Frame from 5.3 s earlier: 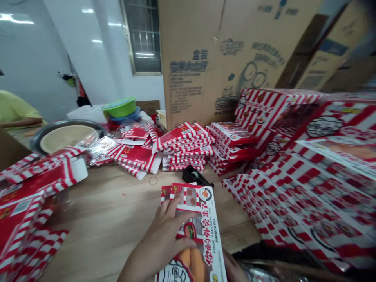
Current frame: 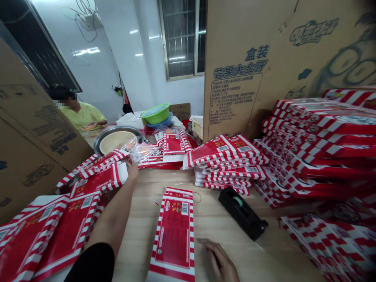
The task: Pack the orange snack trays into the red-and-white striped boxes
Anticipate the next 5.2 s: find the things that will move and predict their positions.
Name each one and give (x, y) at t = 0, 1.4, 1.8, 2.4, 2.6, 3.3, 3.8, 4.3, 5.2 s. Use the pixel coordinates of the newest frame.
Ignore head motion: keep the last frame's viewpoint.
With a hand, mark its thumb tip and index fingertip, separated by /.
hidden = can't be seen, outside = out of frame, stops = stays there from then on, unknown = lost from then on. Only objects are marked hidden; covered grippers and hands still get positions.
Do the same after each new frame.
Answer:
red-and-white striped box: (175, 233) (175, 233) (175, 233) (175, 233) (190, 235) (177, 267) hidden hidden hidden
clear tray of orange snacks: (140, 153) (159, 171) outside outside (258, 271) (309, 232) (230, 205) (234, 214) (240, 228)
left hand: (140, 163)/(135, 160) (127, 163)/(127, 158) (187, 215)/(192, 216) (150, 245)/(168, 230) (164, 245)/(179, 240) (148, 219)/(148, 214) (199, 218)/(201, 215) (190, 221)/(192, 217) (208, 250)/(205, 255)
right hand: (210, 249)/(203, 246) (231, 227)/(213, 221) unknown

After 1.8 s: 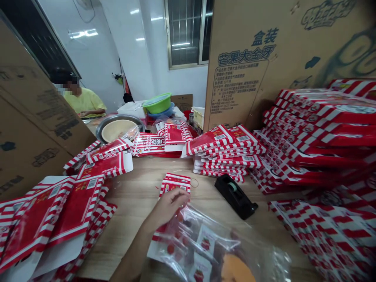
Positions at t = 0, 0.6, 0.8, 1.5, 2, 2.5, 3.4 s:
red-and-white striped box: (173, 196) (173, 196) (186, 201) (176, 200) outside outside outside
clear tray of orange snacks: (217, 251) (221, 266) (244, 237) (291, 204) (224, 182) (227, 190) (231, 202)
left hand: (185, 193)/(189, 195) (151, 219)/(167, 208) (163, 220)/(176, 216) (150, 194)/(150, 190) (195, 195)/(197, 193) (187, 197)/(189, 195) (202, 221)/(199, 225)

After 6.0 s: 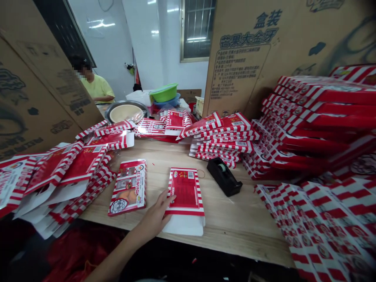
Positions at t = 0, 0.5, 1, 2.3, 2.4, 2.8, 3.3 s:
red-and-white striped box: (185, 197) (156, 187) hidden (177, 245) (184, 250) (189, 262) (195, 262)
clear tray of orange snacks: hidden hidden (193, 195) (288, 183) (297, 196) (231, 199) (216, 210)
clear tray of orange snacks: hidden hidden (171, 169) (164, 172) stops
left hand: (166, 214)/(174, 196) (135, 189)/(140, 191) unknown

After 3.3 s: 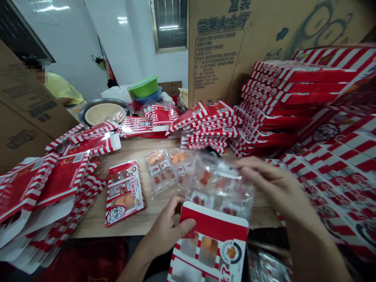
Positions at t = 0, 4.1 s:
left hand: (191, 217)/(189, 201) (68, 252)/(66, 238)
right hand: (237, 172)/(229, 168) (165, 173)/(170, 168)

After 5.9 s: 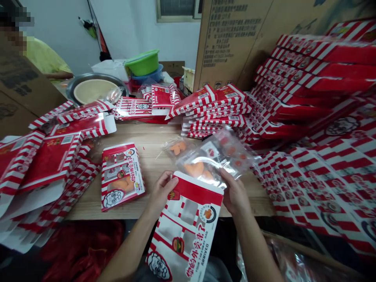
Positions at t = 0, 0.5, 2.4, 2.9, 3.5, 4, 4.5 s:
red-and-white striped box: (185, 231) (187, 239) (119, 171) stops
red-and-white striped box: hidden hidden (157, 206) (166, 228) (175, 231) (201, 234) (191, 230)
clear tray of orange snacks: (179, 149) (179, 149) (179, 149) (185, 155) (219, 173) (248, 205) hidden
left hand: (179, 177)/(176, 180) (184, 188)/(180, 193) unknown
right hand: (219, 166)/(216, 165) (242, 156)/(245, 139) (182, 202)/(182, 184) (185, 172)/(190, 158) (232, 176)/(231, 182) (266, 171)/(229, 181) unknown

